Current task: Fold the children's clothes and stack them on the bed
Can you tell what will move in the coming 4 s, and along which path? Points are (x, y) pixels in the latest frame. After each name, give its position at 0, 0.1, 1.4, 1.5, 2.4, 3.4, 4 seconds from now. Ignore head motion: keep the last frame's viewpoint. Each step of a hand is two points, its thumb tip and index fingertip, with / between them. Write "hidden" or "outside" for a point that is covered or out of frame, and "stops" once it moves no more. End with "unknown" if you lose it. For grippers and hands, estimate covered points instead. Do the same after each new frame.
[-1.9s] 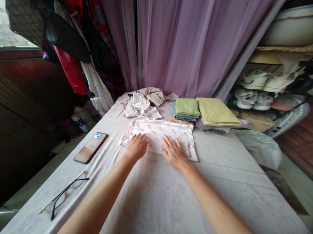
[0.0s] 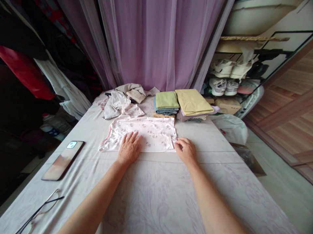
left hand: (141, 145)/(143, 137) (152, 151)/(155, 145) (174, 162)/(172, 148) (174, 162)/(172, 148) (173, 161)/(173, 148) (173, 161)/(173, 149) (146, 154)/(143, 142)
right hand: (177, 142)/(174, 144) (175, 143)/(173, 145) (168, 136)/(168, 135) (168, 136)/(168, 136) (168, 133)/(169, 130) (169, 132)/(171, 130) (169, 141)/(167, 135)

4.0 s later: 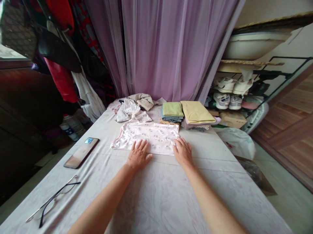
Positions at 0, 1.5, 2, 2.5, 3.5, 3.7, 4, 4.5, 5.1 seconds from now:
left hand: (152, 155)/(150, 144) (124, 150)/(127, 146) (131, 155)/(133, 147) (133, 156)/(134, 146) (126, 122)/(125, 118) (133, 120)/(131, 115) (135, 119)/(133, 115) (128, 127)/(127, 122) (125, 128)/(123, 125)
right hand: (174, 146)/(172, 140) (174, 155)/(172, 149) (170, 156)/(168, 149) (162, 160)/(160, 154) (177, 129)/(176, 124) (176, 128)/(174, 127) (175, 127)/(174, 127) (179, 138)/(176, 137) (181, 138)/(177, 136)

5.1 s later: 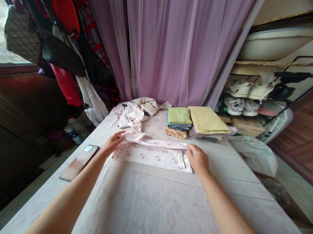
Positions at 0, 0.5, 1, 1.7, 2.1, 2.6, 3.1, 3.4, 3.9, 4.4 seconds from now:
left hand: (127, 137)/(126, 132) (125, 142)/(124, 140) (161, 158)/(162, 149) unknown
right hand: (189, 149)/(185, 147) (189, 155)/(183, 155) (175, 143)/(171, 142) (170, 152)/(167, 152) (168, 153)/(166, 155) (165, 152)/(168, 145) (175, 151)/(176, 146) (176, 152)/(175, 148) (176, 152)/(175, 151) (176, 152)/(174, 151)

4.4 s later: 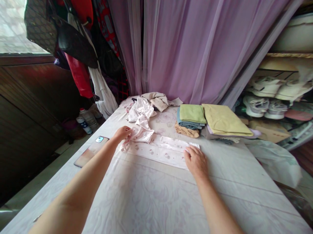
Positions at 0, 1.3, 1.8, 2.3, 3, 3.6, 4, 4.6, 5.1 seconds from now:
left hand: (133, 131)/(132, 133) (136, 131)/(136, 127) (138, 129)/(136, 128) (141, 141)/(142, 137) (141, 137)/(141, 136) (142, 126)/(142, 127) (138, 135)/(139, 134) (166, 140)/(167, 136) (171, 148)/(170, 138)
right hand: (186, 151)/(184, 149) (195, 145)/(197, 142) (196, 142)/(197, 138) (196, 151)/(194, 151) (198, 137)/(197, 135) (198, 144)/(194, 142) (198, 150)/(191, 148) (197, 144)/(196, 142) (193, 144)/(195, 144)

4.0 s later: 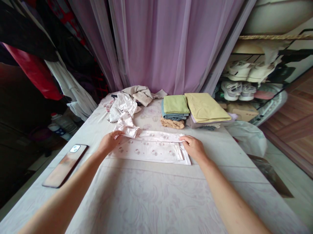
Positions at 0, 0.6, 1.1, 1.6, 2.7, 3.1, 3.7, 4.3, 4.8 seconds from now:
left hand: (121, 136)/(123, 135) (151, 138)/(153, 132) (158, 144)/(156, 134) (158, 145)/(157, 134) (155, 143)/(154, 134) (135, 150)/(135, 140) (120, 147)/(121, 141) (119, 147)/(120, 145) (119, 147)/(116, 136)
right hand: (185, 142)/(178, 141) (183, 136)/(182, 133) (179, 136)/(182, 136) (179, 132)/(181, 128) (172, 142)/(173, 135) (172, 143)/(172, 135) (131, 125)/(130, 123) (131, 115)/(131, 115) (151, 137)/(156, 132)

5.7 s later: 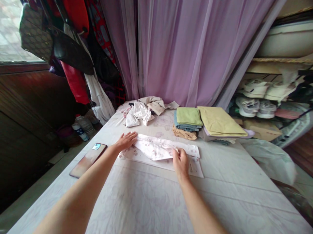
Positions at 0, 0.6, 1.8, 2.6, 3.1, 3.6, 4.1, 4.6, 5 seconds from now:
left hand: (135, 138)/(138, 135) (129, 133)/(134, 132) (137, 134)/(135, 135) (137, 133)/(136, 134) (135, 135)/(135, 135) (141, 145)/(145, 143) (146, 144)/(149, 141) (149, 140)/(148, 141) (149, 141)/(149, 142)
right hand: (174, 150)/(173, 150) (182, 156)/(183, 147) (186, 154)/(183, 149) (159, 155)/(158, 150) (152, 154)/(151, 154) (153, 151)/(150, 148) (155, 145)/(152, 145) (155, 143)/(155, 143) (156, 140)/(155, 142)

